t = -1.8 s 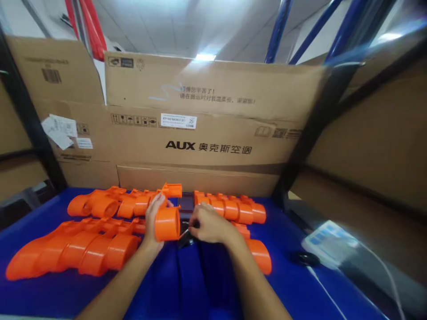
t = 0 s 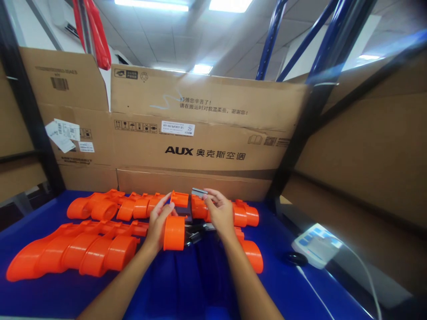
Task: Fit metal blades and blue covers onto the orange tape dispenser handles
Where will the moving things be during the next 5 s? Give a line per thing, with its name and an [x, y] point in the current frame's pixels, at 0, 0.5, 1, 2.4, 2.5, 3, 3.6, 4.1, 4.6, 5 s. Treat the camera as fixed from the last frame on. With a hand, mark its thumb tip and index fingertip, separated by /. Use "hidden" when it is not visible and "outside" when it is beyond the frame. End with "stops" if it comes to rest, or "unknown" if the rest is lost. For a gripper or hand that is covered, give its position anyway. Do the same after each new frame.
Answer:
orange tape dispenser handle: [175, 225] [179, 227] [177, 225] [168, 225] [167, 223] [167, 224] [166, 223] [181, 232] [183, 234] [179, 235]
metal blade: [199, 193] [199, 196] [196, 196] [179, 193] [176, 192] [177, 191] [173, 189] [184, 194] [187, 196] hidden
black plastic roller: hidden hidden hidden hidden hidden [187, 224] [193, 209] [190, 198] [188, 200] [186, 200]
left hand: [173, 202]/[172, 193] [176, 204]/[175, 194] [176, 203]/[176, 195] [170, 199]/[172, 209] [168, 198]/[169, 207] [166, 198]/[168, 198] [164, 197]/[166, 196] [178, 204]/[178, 195] [182, 207]/[182, 197] [181, 210]/[181, 200]
right hand: [204, 194]/[205, 187] [204, 196]/[204, 192] [202, 198]/[201, 193] [193, 207]/[189, 199] [191, 212]/[186, 206] [185, 228]/[182, 222] [197, 211]/[196, 209] [199, 203]/[198, 199] [198, 203]/[195, 199] [199, 204]/[192, 198]

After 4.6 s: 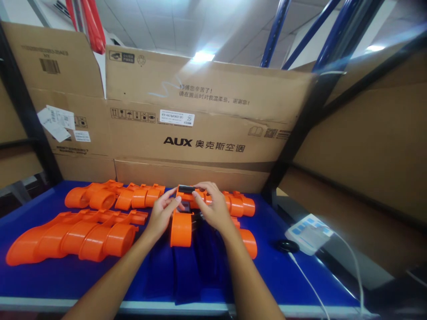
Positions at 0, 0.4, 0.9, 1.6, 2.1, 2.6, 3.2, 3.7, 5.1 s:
black plastic roller: [186, 190] [184, 190] [180, 191] [179, 190] [180, 191] [179, 190] [179, 190] [181, 191] [175, 189]
small blue side cover: hidden hidden hidden hidden hidden [215, 206] [199, 191] [197, 196] [197, 194]
left hand: [180, 197]/[180, 188] [179, 199]/[179, 191] [177, 198]/[175, 190] [177, 196]/[174, 191] [177, 196]/[175, 190] [176, 196]/[174, 189] [176, 196]/[175, 191] [179, 197]/[178, 193] [176, 194]/[173, 193]
right hand: [196, 192]/[194, 189] [197, 194]/[191, 188] [214, 215]/[213, 213] [219, 215]/[216, 217] [221, 226]/[224, 224] [219, 203]/[221, 207] [200, 190]/[199, 187] [197, 193]/[195, 192] [201, 197]/[200, 200]

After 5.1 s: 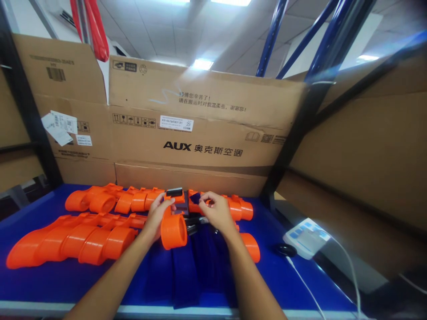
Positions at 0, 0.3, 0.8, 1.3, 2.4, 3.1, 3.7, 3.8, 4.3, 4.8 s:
orange tape dispenser handle: [174, 225] [179, 230] [180, 229] [180, 230] [176, 241] [172, 235] [173, 233] [174, 233] [177, 224] [186, 212]
small blue side cover: [195, 198] [193, 196] [191, 201] [191, 201] [183, 204] [177, 199] [171, 198] [172, 198] [167, 192] [172, 202]
long blue plastic cover: hidden hidden hidden hidden hidden [198, 237] [192, 209] [192, 208] [193, 195] [193, 200]
left hand: [175, 198]/[172, 196] [181, 201]/[178, 197] [181, 201]/[178, 195] [182, 202]/[179, 196] [188, 206]/[192, 200] [176, 196]/[184, 193] [172, 194]/[184, 193] [173, 195]/[184, 193] [166, 191]/[177, 191] [175, 201]/[169, 188]
right hand: [200, 201]/[199, 204] [197, 199]/[197, 202] [194, 206]/[191, 204] [193, 207]/[191, 208] [187, 202]/[189, 200] [209, 229]/[207, 232] [197, 190]/[195, 186] [196, 190]/[191, 185] [195, 195]/[192, 182] [190, 206]/[188, 191]

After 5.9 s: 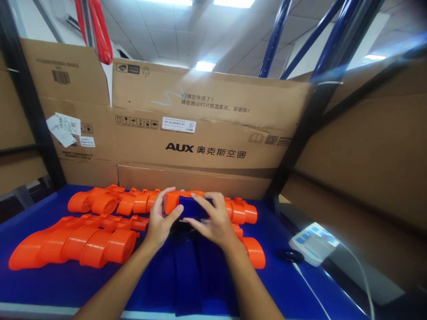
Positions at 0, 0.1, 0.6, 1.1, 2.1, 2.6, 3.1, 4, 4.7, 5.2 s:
orange tape dispenser handle: [185, 202] [185, 202] [181, 198] [192, 194] [176, 204] [168, 202] stops
orange tape dispenser handle: [153, 199] [153, 199] [153, 199] [153, 199] [153, 199] [153, 199] [158, 195] [206, 226] [177, 228] [182, 231]
long blue plastic cover: [193, 209] [193, 209] [197, 203] [202, 181] hidden hidden hidden hidden hidden hidden
metal blade: hidden hidden hidden hidden [210, 223] [210, 223] [210, 223] hidden [207, 223] [209, 206]
left hand: [180, 205]/[173, 188] [180, 204]/[172, 190] [180, 206]/[174, 186] [189, 213]/[178, 186] [174, 199]/[170, 192] [167, 193]/[166, 187] [151, 203]/[162, 185] [203, 203]/[206, 195] [177, 197]/[179, 200] [181, 200]/[184, 198]
right hand: [188, 217]/[193, 192] [188, 218]/[192, 192] [193, 212]/[200, 186] unknown

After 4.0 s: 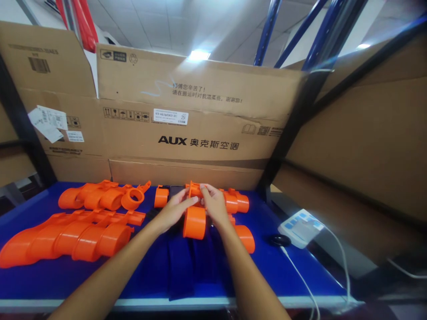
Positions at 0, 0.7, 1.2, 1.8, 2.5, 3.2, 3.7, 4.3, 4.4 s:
orange tape dispenser handle: [195, 215] [167, 217] [172, 220] [177, 222] [176, 224] [174, 220] [174, 223] [170, 220] [170, 219]
metal blade: hidden [201, 214] [202, 198] [200, 190] [197, 192] [192, 187] [183, 188] [181, 186] [180, 185]
left hand: [196, 194]/[199, 187] [170, 189]/[172, 193] [174, 192]/[178, 191] [179, 194]/[180, 184] [180, 194]/[180, 184] [175, 191]/[174, 182] [178, 193]/[179, 185] [175, 189]/[177, 183] [174, 189]/[177, 184]
right hand: [202, 182]/[197, 189] [206, 215]/[204, 214] [203, 197]/[204, 199] [203, 192]/[202, 187] [202, 193]/[200, 188] [202, 193]/[197, 186] [197, 198]/[192, 191] [193, 216]/[193, 215] [194, 213]/[195, 213]

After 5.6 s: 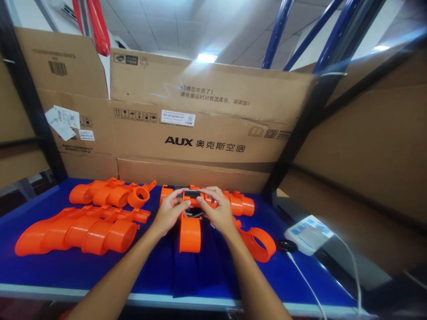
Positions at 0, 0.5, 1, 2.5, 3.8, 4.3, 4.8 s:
orange tape dispenser handle: [190, 227] [184, 224] [183, 225] [184, 227] [184, 227] [187, 237] [179, 228]
small blue side cover: hidden hidden [209, 209] [201, 196] [197, 199] [198, 203] [183, 194]
left hand: [191, 200]/[189, 188] [186, 196]/[184, 187] [186, 197]/[184, 188] [187, 198]/[183, 187] [188, 197]/[185, 187] [196, 212]/[198, 192] [185, 195]/[191, 188]
right hand: [199, 198]/[198, 189] [208, 210]/[207, 212] [214, 209]/[208, 207] [200, 199]/[200, 203] [196, 204]/[200, 209] [203, 198]/[198, 191] [201, 197]/[200, 205]

